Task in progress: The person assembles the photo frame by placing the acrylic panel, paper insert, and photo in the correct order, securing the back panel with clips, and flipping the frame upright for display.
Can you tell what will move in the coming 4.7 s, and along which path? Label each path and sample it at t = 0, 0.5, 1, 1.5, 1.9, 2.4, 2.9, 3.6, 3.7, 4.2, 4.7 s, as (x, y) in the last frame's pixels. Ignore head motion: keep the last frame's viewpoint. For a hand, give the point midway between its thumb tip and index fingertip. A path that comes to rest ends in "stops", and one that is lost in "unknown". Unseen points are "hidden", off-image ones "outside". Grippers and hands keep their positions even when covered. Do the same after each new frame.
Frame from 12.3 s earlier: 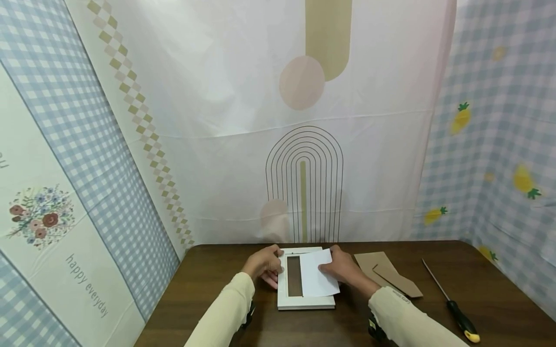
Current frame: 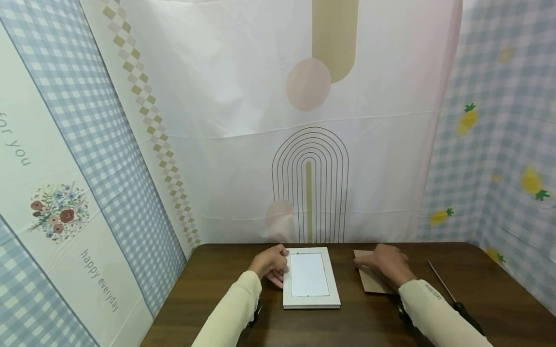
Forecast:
brown back panel with stand: (376, 274) (368, 270) (361, 270) (354, 270) (350, 269) (345, 270) (341, 270) (334, 271) (332, 271) (327, 274) (322, 275)
right hand: (368, 264) (360, 261) (352, 263) (347, 263) (344, 262) (341, 260) (339, 258) (331, 261) (329, 262) (324, 263) (320, 263)

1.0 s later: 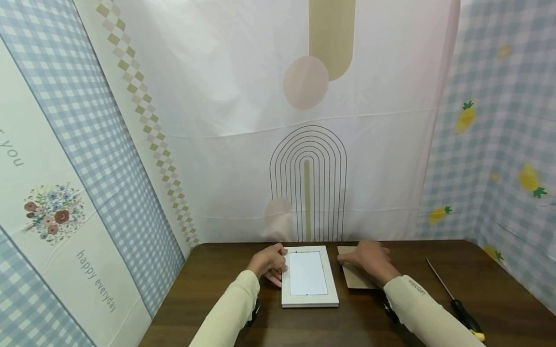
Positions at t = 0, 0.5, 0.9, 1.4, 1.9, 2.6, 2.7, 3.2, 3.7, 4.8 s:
brown back panel with stand: (360, 269) (353, 269) (348, 268) (343, 268) (340, 269) (332, 270) (331, 269) (325, 273) (321, 274) (316, 273)
right hand: (351, 261) (346, 262) (343, 260) (340, 258) (337, 257) (329, 259) (328, 260) (322, 262) (319, 262) (312, 263)

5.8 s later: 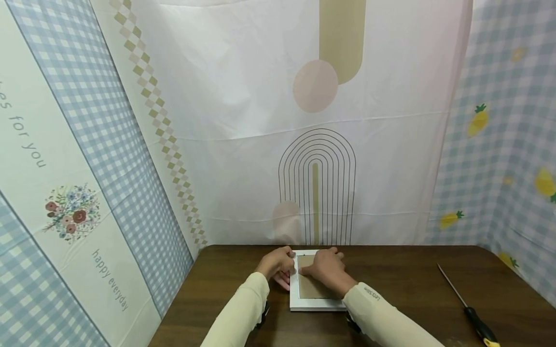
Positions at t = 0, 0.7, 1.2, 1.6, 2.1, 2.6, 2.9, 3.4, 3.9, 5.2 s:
right hand: (312, 268) (311, 269) (312, 269) (315, 268) (323, 261) (338, 263) (347, 262) (357, 261) (368, 260) (394, 260)

